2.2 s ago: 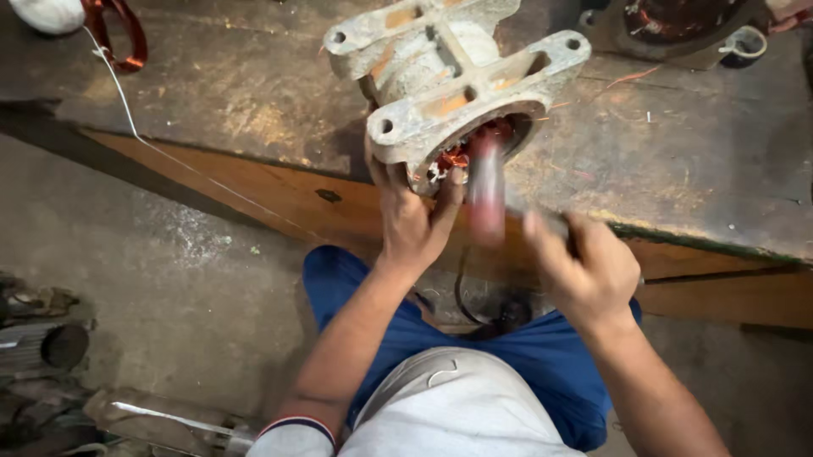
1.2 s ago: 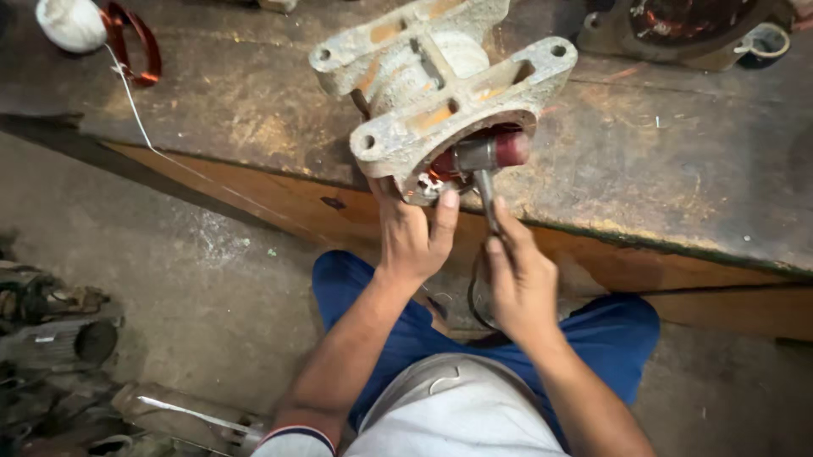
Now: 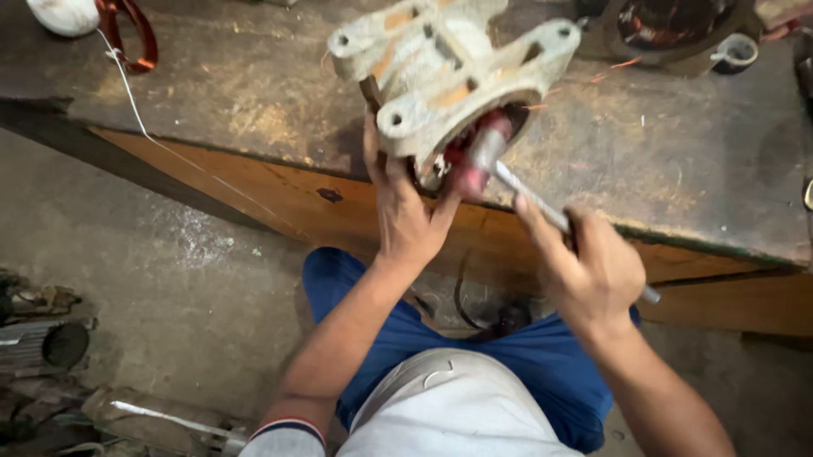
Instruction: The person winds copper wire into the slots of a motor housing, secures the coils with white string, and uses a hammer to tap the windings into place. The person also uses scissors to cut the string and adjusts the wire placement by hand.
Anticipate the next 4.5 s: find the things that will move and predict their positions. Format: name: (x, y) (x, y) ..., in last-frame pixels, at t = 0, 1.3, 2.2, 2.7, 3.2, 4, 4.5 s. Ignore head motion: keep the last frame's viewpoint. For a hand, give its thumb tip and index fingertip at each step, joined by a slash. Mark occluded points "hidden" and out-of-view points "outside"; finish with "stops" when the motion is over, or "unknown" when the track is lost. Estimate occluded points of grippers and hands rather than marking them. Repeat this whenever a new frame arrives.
grey motor housing with copper windings: (447, 83) (536, 106) (523, 81) (515, 79) stops
red-tipped mallet with metal handle: (531, 197) (616, 336) (541, 201) (561, 189) (565, 199) (556, 197) (591, 217)
left hand: (464, 177)/(388, 121) (509, 126)/(524, 74) (522, 170)/(487, 100) (509, 170)/(462, 100) (510, 169)/(467, 102) (501, 147)/(471, 104) (497, 150)/(466, 103)
right hand: (558, 215)/(523, 192) (597, 354)/(624, 337) (536, 247)/(548, 208) (532, 241)/(550, 210) (535, 239)/(557, 201) (575, 251)/(559, 209) (589, 245)/(600, 218)

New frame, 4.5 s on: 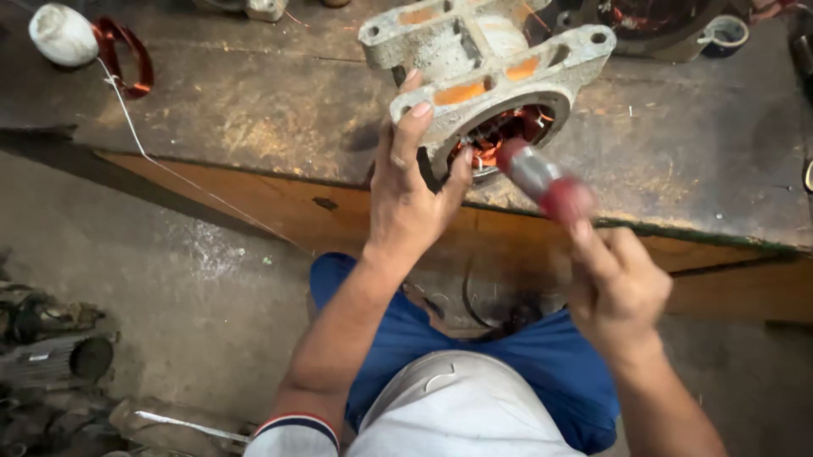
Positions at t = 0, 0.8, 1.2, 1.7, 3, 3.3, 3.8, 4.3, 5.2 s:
grey motor housing with copper windings: (480, 81) (428, 46) (435, 76) (448, 87) (417, 69) (459, 88) (452, 105) (441, 76) (428, 81)
red-tipped mallet with metal handle: (561, 213) (691, 110) (706, 120) (647, 153) (680, 174) (680, 174) (680, 174) (685, 114) (684, 104)
left hand: (468, 152)/(423, 108) (509, 55)/(468, 30) (418, 119)/(427, 93) (433, 181)/(428, 175) (504, 108)/(524, 82) (449, 134)/(501, 40) (536, 53)/outside (456, 43)/(443, 30) (183, 93)/(148, 83)
right hand: (571, 241)/(573, 213) (685, 179)/(706, 127) (689, 180)/(719, 128) (677, 191)/(658, 154) (433, 241)/(435, 233) (653, 201)/(605, 205) (618, 168)/(634, 145) (722, 170)/(705, 150) (716, 150)/(703, 143)

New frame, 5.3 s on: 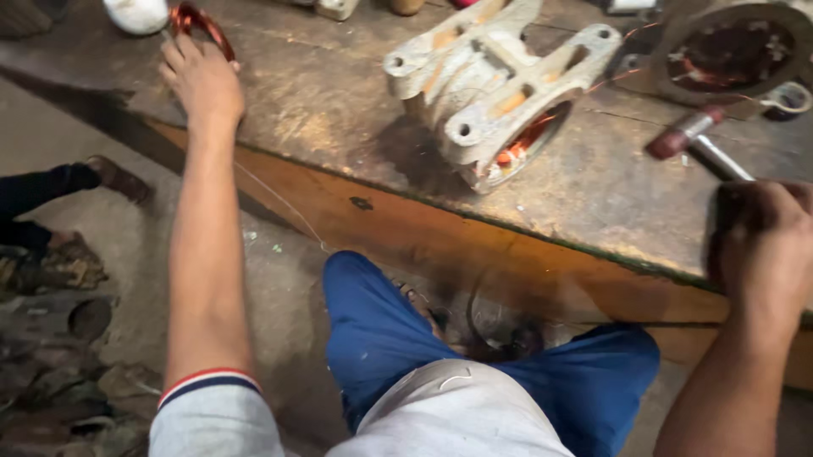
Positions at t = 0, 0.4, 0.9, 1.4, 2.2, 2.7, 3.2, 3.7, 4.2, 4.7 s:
red-tipped mallet with metal handle: (722, 160) (727, 179) outside stops
copper wire coil tied with string: (203, 30) (257, 67) (669, 390) (721, 405) outside (635, 181) (634, 176) (641, 200) (657, 184) (657, 184)
copper wire coil tied with string: (203, 30) (285, 87) (656, 375) (706, 388) outside (630, 179) (631, 170) (658, 156) (747, 345) (584, 397)
left hand: (238, 61)/(207, 43) (145, 89)/(149, 58) (521, 364)/(551, 345) (575, 370)/(593, 373) (607, 84)/(601, 45) (597, 332)/(580, 317) (619, 275)/(642, 257) (607, 263)/(639, 239) (651, 253)/(648, 230) (557, 361)/(594, 362)
right hand: (753, 221)/(740, 206) (757, 229)/(758, 207) (572, 378)/(569, 343) (614, 405)/(640, 370) (790, 347)/outside (632, 262)/(655, 224) (660, 217)/(667, 205) (712, 180)/(726, 185) outside/(807, 406) (628, 412)/(603, 405)

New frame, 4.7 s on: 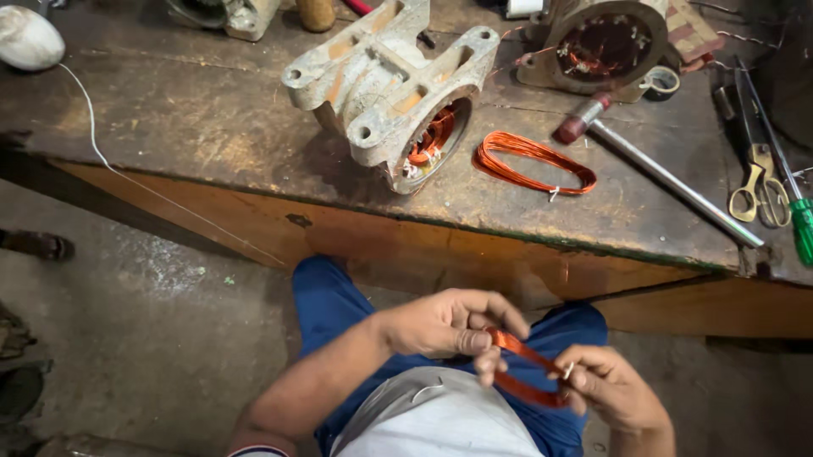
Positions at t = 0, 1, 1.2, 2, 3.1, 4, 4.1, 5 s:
copper wire coil tied with string: (527, 368) (511, 352) (506, 359) (514, 364) (506, 264) (518, 268) (516, 268) (516, 250)
left hand: (485, 339)/(520, 333) (472, 332)/(507, 310) (507, 339)/(498, 364) (512, 335)/(500, 359) (467, 250)/(487, 249) (481, 268)/(496, 252) (482, 272)/(497, 257) (479, 259)/(487, 253)
right hand: (572, 373)/(551, 372) (561, 361)/(549, 348) (533, 371)/(527, 352) (549, 369)/(555, 370) (577, 267)/(591, 249) (504, 295)/(535, 229) (509, 296)/(517, 240) (494, 274)/(508, 264)

